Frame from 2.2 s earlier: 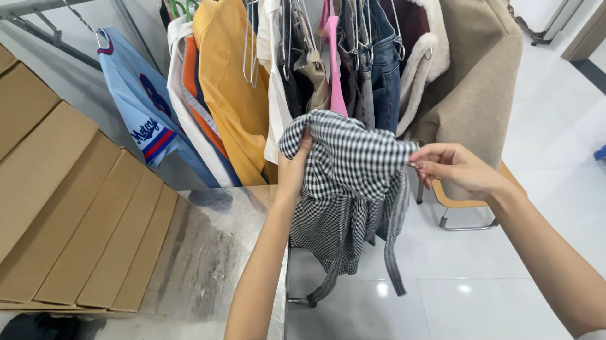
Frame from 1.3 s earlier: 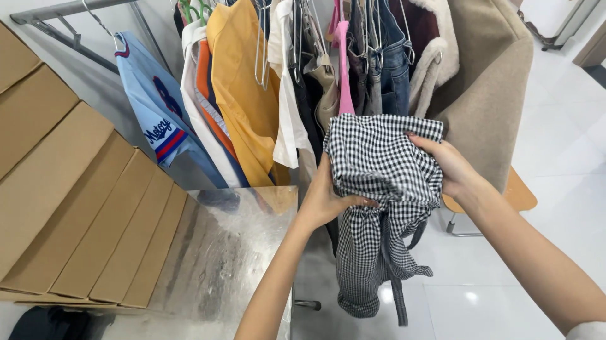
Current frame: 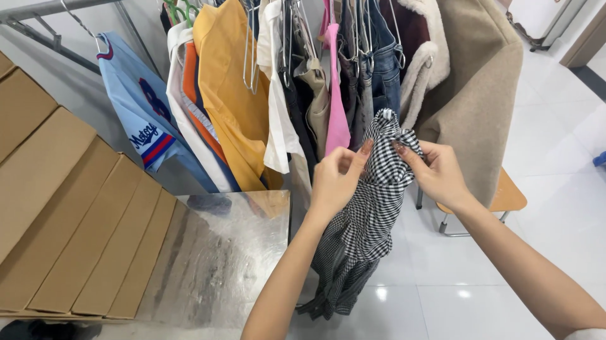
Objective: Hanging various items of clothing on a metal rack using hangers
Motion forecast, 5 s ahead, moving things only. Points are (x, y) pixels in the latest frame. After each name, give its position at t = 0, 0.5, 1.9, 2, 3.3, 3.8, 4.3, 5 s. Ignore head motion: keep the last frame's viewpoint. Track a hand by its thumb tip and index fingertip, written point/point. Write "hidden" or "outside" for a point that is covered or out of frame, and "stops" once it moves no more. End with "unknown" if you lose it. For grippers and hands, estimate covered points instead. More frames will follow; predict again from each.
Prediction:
black-and-white gingham dress: (365, 215) (378, 208) (341, 206) (325, 207) (269, 165) (271, 172) (285, 177) (312, 195)
silver wire hanger: (253, 57) (253, 57) (253, 57) (253, 57) (260, 46) (264, 35) (299, 60) (437, 143)
left hand: (371, 148)/(360, 165) (352, 157)/(356, 154) (258, 133)/(261, 132) (251, 123)/(253, 121) (239, 100)/(242, 99) (244, 107)/(247, 106) (253, 102)/(254, 103) (280, 93)/(276, 100)
right hand: (394, 145)/(389, 153) (415, 133)/(400, 145) (396, 153)/(405, 166) (368, 149)/(360, 158) (254, 54)/(259, 51) (256, 44)/(259, 40) (299, 79)/(297, 63) (523, 169)/(482, 157)

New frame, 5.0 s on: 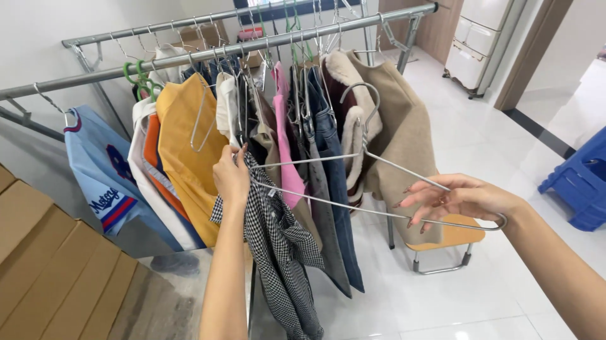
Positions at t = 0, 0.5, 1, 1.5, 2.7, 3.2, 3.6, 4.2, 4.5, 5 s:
black-and-white gingham dress: (276, 241) (312, 244) (308, 220) (282, 219) (299, 223) (301, 240) (314, 239) (307, 255) (257, 240) (228, 197)
silver wire hanger: (369, 184) (373, 189) (359, 184) (339, 134) (298, 173) (327, 188) (344, 175) (281, 196) (242, 166) (238, 134)
left hand: (241, 149)/(239, 155) (311, 150)/(308, 153) (290, 151)/(286, 143) (274, 140)/(264, 143) (238, 179)/(234, 182) (267, 193)/(261, 193) (229, 190)/(225, 191) (234, 193)/(230, 186) (214, 196)/(211, 185) (211, 176)/(213, 165)
right hand: (441, 201)/(408, 194) (435, 206)/(401, 194) (428, 216)/(407, 208) (386, 188)/(368, 180) (388, 175)/(392, 138) (379, 183)/(383, 185) (403, 171)/(397, 167) (332, 221)/(325, 227) (260, 207)/(255, 198) (245, 170)/(241, 168)

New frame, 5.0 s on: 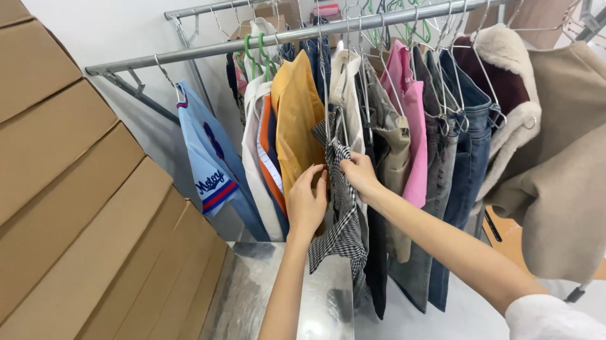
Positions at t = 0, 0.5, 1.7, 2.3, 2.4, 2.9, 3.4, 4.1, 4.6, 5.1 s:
black-and-white gingham dress: (341, 203) (355, 192) (346, 166) stops
silver wire hanger: (341, 127) (345, 89) (333, 70) hidden hidden hidden hidden hidden hidden hidden
black and green racing shirt: hidden hidden hidden outside outside outside outside outside outside (332, 300)
left hand: (322, 177)/(323, 164) (331, 123)/(315, 115) (327, 135)/(322, 128) outside/(147, 329) outside outside outside outside outside (305, 284)/(332, 258)
right hand: (343, 168)/(337, 166) (354, 138)/(347, 137) (337, 110)/(334, 80) (209, 271)/(184, 261) (186, 314)/(160, 307) outside outside outside outside (333, 303)/(330, 254)

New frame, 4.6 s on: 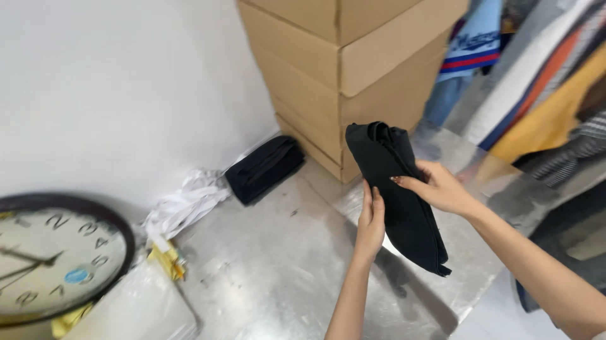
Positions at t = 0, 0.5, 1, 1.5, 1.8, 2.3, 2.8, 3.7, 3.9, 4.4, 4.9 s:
black and green racing shirt: (398, 194) (568, 211) outside outside outside outside outside outside outside outside outside
left hand: (377, 191)/(365, 177) (523, 186)/(558, 187) outside outside outside outside outside outside outside outside outside
right hand: (394, 181)/(397, 180) (564, 215)/(603, 173) outside outside outside outside outside outside outside outside outside

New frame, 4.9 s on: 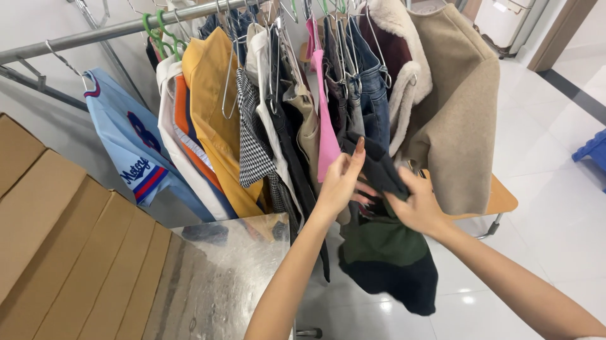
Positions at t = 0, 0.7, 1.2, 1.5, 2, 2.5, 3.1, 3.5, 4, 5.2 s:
silver wire hanger: (230, 80) (230, 80) (230, 80) (230, 80) (230, 80) (230, 80) (230, 80) (239, 61) (235, 60) (374, 160)
black and green racing shirt: (386, 231) (372, 226) (381, 237) (395, 242) (362, 230) (308, 234) (261, 195) (262, 180) (266, 180) (313, 197)
left hand: (365, 146)/(363, 172) (380, 163)/(388, 149) (349, 187)/(352, 178) (332, 198)/(318, 189) (304, 166)/(301, 161) (232, 166)/(236, 165) (189, 137)/(196, 146) (208, 127)/(210, 135) (215, 128)/(218, 134) (297, 123)/(292, 132)
right hand: (387, 186)/(387, 179) (408, 183)/(406, 161) (406, 156)/(405, 156) (396, 156)/(395, 157) (372, 154)/(371, 154) (319, 180)/(319, 180) (227, 119)/(235, 136) (229, 98)/(241, 93) (240, 84)/(230, 65) (453, 209)/(419, 185)

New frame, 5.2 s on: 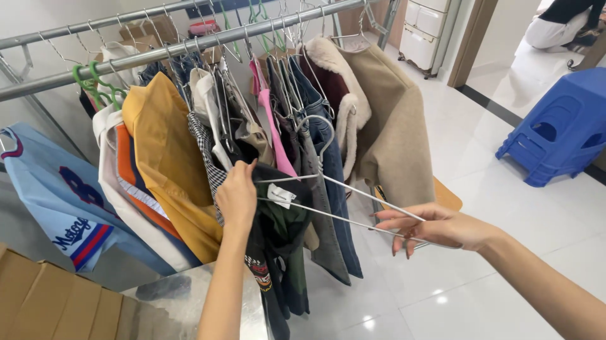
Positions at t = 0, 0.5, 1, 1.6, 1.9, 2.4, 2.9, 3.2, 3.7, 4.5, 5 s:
silver wire hanger: (331, 198) (357, 197) (366, 207) (300, 198) (277, 205) (333, 202) (345, 201) (362, 198) (359, 199) (346, 211) (312, 221)
black and green racing shirt: (276, 241) (312, 231) (311, 256) (279, 260) (298, 267) (347, 271) (336, 255) (358, 251) (366, 259) (360, 267) (361, 276)
left hand: (250, 166)/(246, 175) (330, 171)/(322, 161) (278, 185)/(264, 191) (218, 207)/(205, 218) (192, 215)/(191, 226) (254, 204)/(254, 211) (273, 214)/(268, 222) (289, 216)/(279, 221) (274, 219)/(287, 215) (277, 211)/(284, 209) (216, 171)/(187, 167)
right hand: (413, 235)/(379, 216) (419, 251)/(388, 229) (440, 206)/(405, 231) (395, 238)/(386, 218) (428, 208)/(424, 217) (404, 220)/(392, 192) (399, 197)/(412, 200) (394, 189)/(394, 186) (401, 189)/(397, 186) (439, 245)/(419, 249) (406, 264)/(381, 260)

